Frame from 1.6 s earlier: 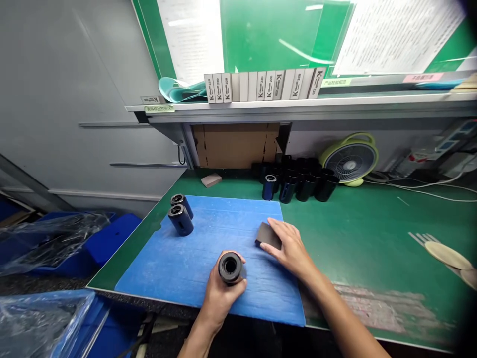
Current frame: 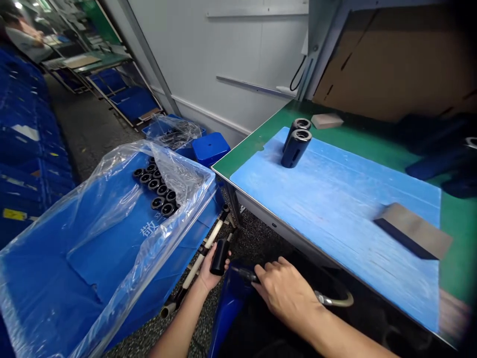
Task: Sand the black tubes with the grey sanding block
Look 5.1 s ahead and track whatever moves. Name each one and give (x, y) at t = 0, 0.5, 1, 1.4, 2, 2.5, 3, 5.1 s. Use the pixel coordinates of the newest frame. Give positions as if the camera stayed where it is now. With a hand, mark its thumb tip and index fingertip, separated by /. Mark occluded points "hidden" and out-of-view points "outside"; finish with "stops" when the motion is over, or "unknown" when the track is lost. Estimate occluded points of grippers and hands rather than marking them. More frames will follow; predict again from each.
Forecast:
black tube: (296, 148) (296, 148) (296, 148) (296, 148) (296, 148) (296, 148) (296, 148) (256, 211)
black air blow gun: (248, 274) (250, 260) (246, 265) (252, 261) (264, 253) (256, 272) (253, 255) hidden
left hand: (218, 244)/(226, 248) (226, 259)/(227, 253) (227, 265)/(227, 248) (223, 264)/(231, 251) (224, 264)/(230, 248) (215, 244)/(223, 243) (216, 245)/(223, 245) (268, 203)/(273, 197)
right hand: (258, 287)/(261, 283) (255, 266)/(260, 267) (250, 268)/(255, 269) (255, 265)/(262, 267) (264, 257)/(272, 260) (259, 269)/(266, 272) (261, 264)/(267, 267) unknown

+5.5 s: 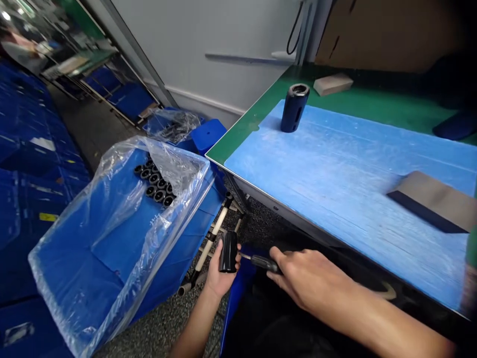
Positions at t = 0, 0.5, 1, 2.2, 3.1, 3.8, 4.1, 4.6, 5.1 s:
black tube: (228, 252) (229, 256) (224, 248) (225, 247) (208, 239) (180, 250) (185, 243) (207, 239) (224, 237)
black air blow gun: (264, 263) (249, 257) (248, 249) (251, 251) (255, 221) (184, 188) (188, 189) (199, 191) (199, 191)
left hand: (224, 242)/(235, 241) (222, 243)/(233, 244) (230, 253)/(225, 239) (224, 249)/(225, 237) (213, 248)/(210, 225) (178, 254)/(176, 229) (191, 248)/(180, 225) (216, 251)/(206, 223) (222, 247)/(216, 219)
right hand: (272, 273)/(274, 267) (250, 260)/(254, 246) (248, 253)/(256, 243) (249, 254)/(259, 254) (244, 226)/(241, 222) (176, 192)/(175, 185) (197, 196)/(194, 185) (222, 225)/(211, 221) (230, 227)/(222, 227)

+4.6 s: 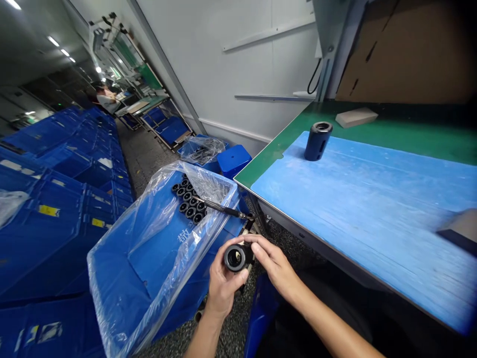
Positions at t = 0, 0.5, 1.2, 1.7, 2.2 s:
black tube: (237, 258) (253, 258) (258, 253) (256, 256) (267, 255)
left hand: (246, 271)/(236, 241) (252, 267)/(245, 238) (268, 268)/(255, 238) (268, 267)/(255, 239) (280, 271)/(265, 239)
right hand: (253, 245)/(242, 240) (261, 248)/(252, 247) (262, 256)/(256, 247) (393, 243)/(392, 215) unknown

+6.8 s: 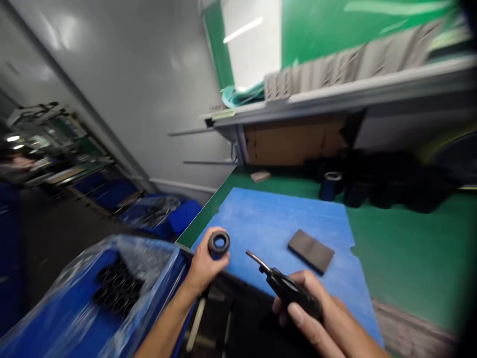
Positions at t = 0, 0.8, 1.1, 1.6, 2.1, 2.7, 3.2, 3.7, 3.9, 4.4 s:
grey sanding block: (311, 252) (311, 252) (311, 252) (311, 252) (311, 252) (311, 252) (311, 252) (311, 252) (307, 249) (291, 265)
black tube: (218, 245) outside outside outside outside (175, 350) (169, 353) (185, 341) (201, 331) (235, 327)
black air blow gun: (292, 292) outside (225, 353) (233, 356) outside (190, 256) (169, 272) stops
left hand: (229, 250)/(226, 234) outside/(203, 344) outside/(199, 346) outside/(202, 347) (172, 345)/(188, 329) (188, 355)/(181, 326) (179, 352)/(168, 328) (199, 338)/(190, 318) (216, 333)/(208, 309) (249, 339)/(241, 306)
right hand: (281, 319)/(275, 310) (212, 354)/(221, 345) (210, 349)/(220, 343) (217, 349)/(226, 337) outside/(232, 345) (166, 271)/(165, 264) (153, 282)/(149, 273) (256, 279)/(249, 257) (301, 264)/(305, 237) (284, 282)/(281, 247)

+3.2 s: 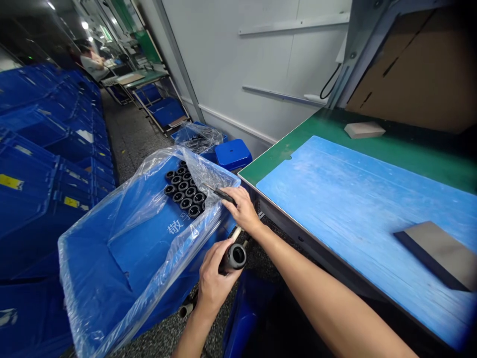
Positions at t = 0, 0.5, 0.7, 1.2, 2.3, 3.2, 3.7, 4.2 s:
grey sanding block: (440, 254) (440, 254) (433, 250) (424, 262) (347, 287) (344, 285) (442, 253) hidden
black tube: (233, 260) (250, 260) (270, 261) (310, 278) (318, 297) (312, 295) (304, 272) (294, 268)
left hand: (241, 262)/(233, 242) (263, 264)/(256, 245) (285, 271)/(277, 247) (327, 297)/(318, 263) (339, 318)/(330, 272) (336, 315)/(332, 269) (328, 290)/(315, 259) (317, 284)/(304, 254)
right hand: (224, 199)/(219, 190) (367, 254)/(365, 227) (433, 266)/(457, 239) (424, 281)/(443, 239) (358, 325)/(345, 274) (362, 350)/(344, 290) (469, 269)/outside unknown

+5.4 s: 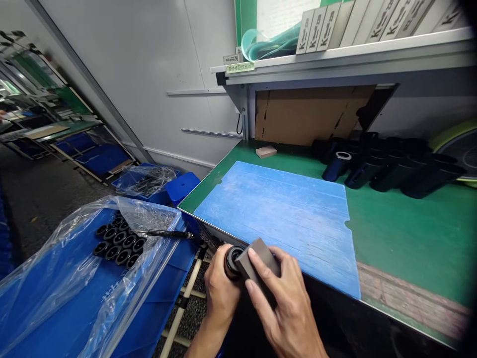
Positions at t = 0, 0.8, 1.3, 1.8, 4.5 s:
grey sanding block: (259, 266) (264, 221) (314, 223) (307, 229) (312, 224)
black tube: (234, 263) (253, 268) (235, 261) (222, 262) hidden
left hand: (243, 262)/(235, 250) (258, 265)/(251, 252) (250, 257)/(238, 246) (211, 242)/(227, 241) unknown
right hand: (257, 279)/(253, 246) (267, 238)/(265, 214) (309, 226)/(326, 206) (303, 233)/(311, 214) (457, 174)/(475, 157)

